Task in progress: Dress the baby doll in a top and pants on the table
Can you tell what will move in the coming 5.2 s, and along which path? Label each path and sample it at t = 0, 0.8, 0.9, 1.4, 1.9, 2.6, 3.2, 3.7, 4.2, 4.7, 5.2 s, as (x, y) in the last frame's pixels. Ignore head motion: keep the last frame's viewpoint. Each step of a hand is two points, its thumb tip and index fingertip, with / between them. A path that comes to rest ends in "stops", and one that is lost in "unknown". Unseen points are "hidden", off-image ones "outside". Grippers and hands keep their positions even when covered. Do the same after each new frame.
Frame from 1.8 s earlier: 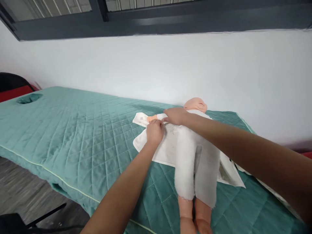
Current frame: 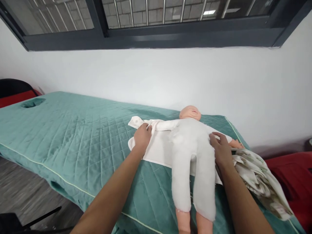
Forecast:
baby doll with white cloth body: (193, 143) (177, 137) (177, 138) (171, 137) (171, 137) (171, 137) (171, 137) (171, 137) (171, 137) (171, 137) (168, 132)
white patterned baby top: (161, 146) (164, 135) (164, 133) (165, 132) (166, 135) (165, 136) (159, 133) (160, 134) (168, 132) stops
left hand: (150, 126)/(149, 125) (174, 116)/(174, 118) (178, 119)/(177, 120) (187, 146)/(192, 143) (151, 154)/(157, 150) (144, 138)/(145, 135) (148, 130)/(142, 123) (137, 123)/(131, 119) (148, 128)/(148, 123) (176, 123)/(173, 117) (207, 135)/(210, 135)
right hand: (210, 134)/(211, 132) (196, 134)/(194, 127) (193, 135)/(192, 126) (192, 136)/(191, 127) unknown

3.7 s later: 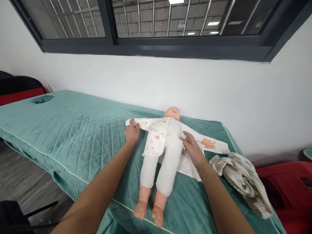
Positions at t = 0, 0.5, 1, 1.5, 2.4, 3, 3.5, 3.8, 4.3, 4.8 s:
baby doll with white cloth body: (167, 138) (167, 138) (167, 138) (165, 134) (165, 130) (165, 133) (165, 135) (167, 132) (166, 138) (166, 138)
white patterned baby top: (158, 135) (164, 133) (164, 133) (164, 133) (191, 156) (200, 153) (197, 147) (195, 143) (176, 131) (175, 130)
left hand: (137, 124)/(132, 119) (147, 129)/(148, 124) (172, 125)/(170, 120) (201, 139)/(204, 138) (200, 134)/(202, 135) (197, 142)/(198, 139) (196, 139)/(196, 140) (193, 139)/(194, 136) (182, 117)/(180, 120) (170, 117)/(173, 114)
right hand: (181, 137)/(182, 132) (181, 137)/(182, 132) (180, 138)/(181, 131) (178, 140)/(174, 134) (194, 142)/(199, 144) (223, 135)/(227, 140) unknown

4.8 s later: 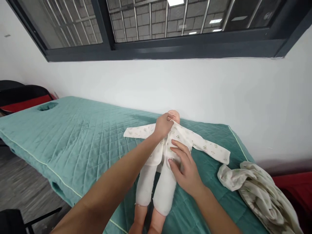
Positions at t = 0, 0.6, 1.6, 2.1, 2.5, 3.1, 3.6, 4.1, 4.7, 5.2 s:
white patterned baby top: (175, 138) (165, 144) (165, 144) (168, 144) (172, 138) (173, 137) (172, 137) (170, 137) (182, 139) (183, 146)
left hand: (170, 122)/(173, 118) (141, 152)/(146, 148) (134, 161)/(137, 159) (152, 133)/(158, 133) (156, 127)/(161, 127) (128, 123)/(130, 121) (137, 131)/(138, 126) (153, 156)/(159, 148) (137, 142)/(137, 143) (136, 149)/(132, 144)
right hand: (172, 159)/(169, 148) (174, 159)/(175, 143) (196, 180)/(196, 168) (189, 143)/(186, 142) (192, 135)/(188, 136) (202, 139)/(204, 140) (198, 148)/(212, 142) (177, 160)/(178, 156) (201, 157)/(199, 164) (233, 205)/(229, 188)

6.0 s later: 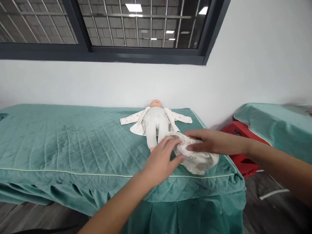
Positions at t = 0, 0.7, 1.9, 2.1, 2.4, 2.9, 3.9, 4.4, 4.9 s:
white patterned baby pants: (195, 155) (200, 157) (153, 157) (152, 147) (155, 157) (160, 166) (157, 170) (160, 154) (157, 143)
left hand: (183, 154)/(183, 141) (171, 132)/(168, 134) (156, 116)/(161, 127) unknown
right hand: (194, 134)/(190, 131) (193, 121)/(179, 119) (161, 114)/(155, 116) (161, 116)/(154, 120) (158, 147)/(150, 140) (166, 143)/(156, 146) (165, 150)/(164, 150) (172, 134)/(169, 134) (170, 125)/(169, 126)

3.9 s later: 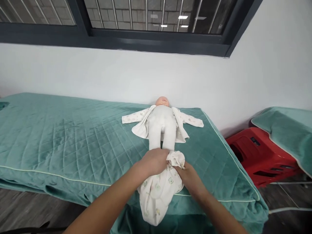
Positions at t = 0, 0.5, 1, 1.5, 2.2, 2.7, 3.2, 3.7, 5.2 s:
white patterned baby pants: (160, 185) (164, 165) (162, 148) (167, 146) (160, 146) (161, 147) (160, 146) (163, 144) (167, 164)
left hand: (168, 161)/(170, 160) (176, 138)/(175, 138) (173, 122)/(172, 125) (172, 132)/(170, 131) (158, 127)/(156, 129) (163, 138)/(164, 131) (158, 125)/(159, 124) (157, 127)/(159, 127) (158, 173)/(157, 166)
right hand: (171, 163)/(169, 161) (181, 144)/(177, 142) (178, 130)/(177, 131) (179, 126)/(180, 129) (165, 133)/(164, 129) (167, 123)/(167, 122) (161, 132)/(157, 131) (164, 123)/(163, 121) (161, 147)/(162, 147)

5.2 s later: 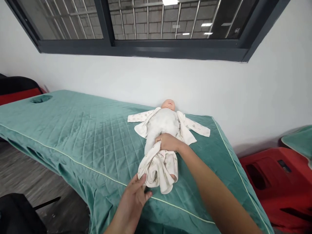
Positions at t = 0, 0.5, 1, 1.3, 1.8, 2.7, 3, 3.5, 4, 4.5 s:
white patterned baby pants: (159, 166) (156, 165) (158, 161) (159, 158) (158, 151) (160, 150) (158, 152) (158, 151) (161, 148) (161, 151)
left hand: (146, 172)/(148, 166) (143, 163)/(145, 166) (144, 149)/(145, 149) (145, 138)/(147, 135) (147, 126)/(150, 124) (147, 129)/(150, 127) (149, 123)/(152, 128) (155, 134)/(155, 135) (149, 123)/(148, 126) (151, 125)/(151, 127)
right hand: (157, 149)/(158, 149) (151, 150)/(157, 148) (154, 145)/(157, 144) (153, 142)/(152, 141) (156, 133)/(157, 135) (166, 125)/(164, 129) (160, 132)/(161, 135) (161, 132)/(163, 132) (179, 122)/(181, 124) (176, 135)/(177, 134)

